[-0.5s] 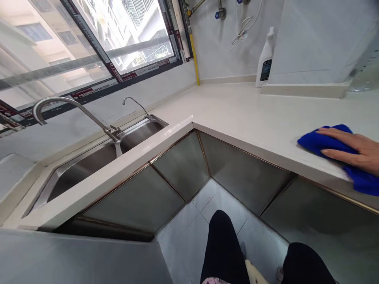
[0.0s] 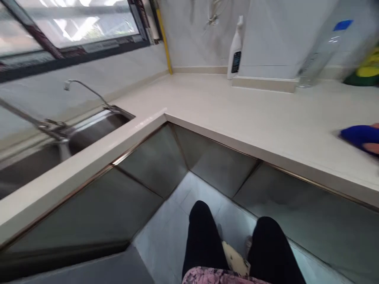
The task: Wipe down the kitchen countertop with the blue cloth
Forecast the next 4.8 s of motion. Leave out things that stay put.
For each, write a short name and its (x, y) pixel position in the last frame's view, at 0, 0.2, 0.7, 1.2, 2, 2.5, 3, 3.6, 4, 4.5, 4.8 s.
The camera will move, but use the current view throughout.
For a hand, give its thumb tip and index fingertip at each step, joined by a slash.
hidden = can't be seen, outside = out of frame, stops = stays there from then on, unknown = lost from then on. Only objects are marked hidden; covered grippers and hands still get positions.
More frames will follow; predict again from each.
blue cloth: hidden (373, 145) (289, 116) (284, 115) (331, 126) (377, 137) outside outside outside outside outside

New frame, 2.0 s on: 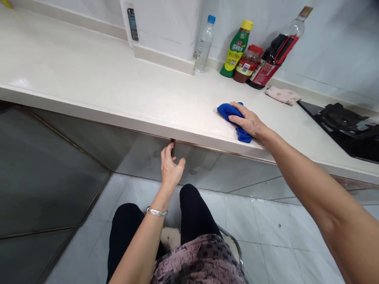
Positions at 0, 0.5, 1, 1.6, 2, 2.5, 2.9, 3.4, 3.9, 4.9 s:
blue cloth: (213, 107) (231, 113) (234, 114) (234, 112) (241, 113) (261, 115) (283, 117) (294, 118) (297, 119) (299, 118)
grey cabinet door with metal trim: (216, 170) (216, 170) (216, 170) (216, 170) (216, 170) (216, 170) (216, 170) (216, 170) (216, 170) (245, 167)
left hand: (182, 160)/(175, 143) (182, 158)/(174, 142) (176, 156)/(175, 142) (175, 160)/(175, 146) (211, 160)/(228, 149) (231, 165)/(246, 149) (231, 163)/(242, 148) (235, 171)/(254, 158) (319, 139)/(311, 124) (320, 140)/(305, 131)

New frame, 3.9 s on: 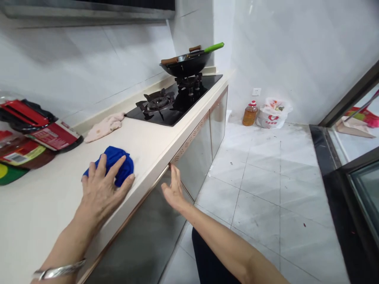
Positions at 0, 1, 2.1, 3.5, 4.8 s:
grey cabinet door with metal trim: (148, 237) (142, 241) (142, 244) (144, 245) (153, 268)
left hand: (130, 172)/(122, 159) (137, 165)/(133, 159) (138, 166)/(133, 160) (135, 169)/(133, 160) (155, 225)/(157, 198)
right hand: (164, 186)/(170, 164) (169, 173)/(172, 167) (172, 171)/(172, 167) (148, 213)/(150, 205) (162, 225)/(161, 230)

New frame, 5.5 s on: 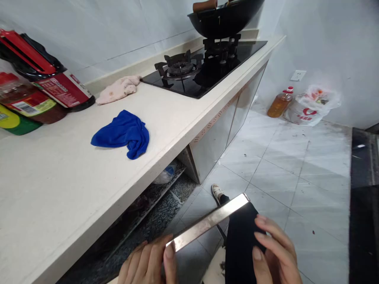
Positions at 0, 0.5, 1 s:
grey cabinet door with metal trim: (187, 241) (171, 265) (162, 273)
right hand: (257, 248)/(255, 238) (249, 235)/(241, 219) (251, 237)/(242, 222)

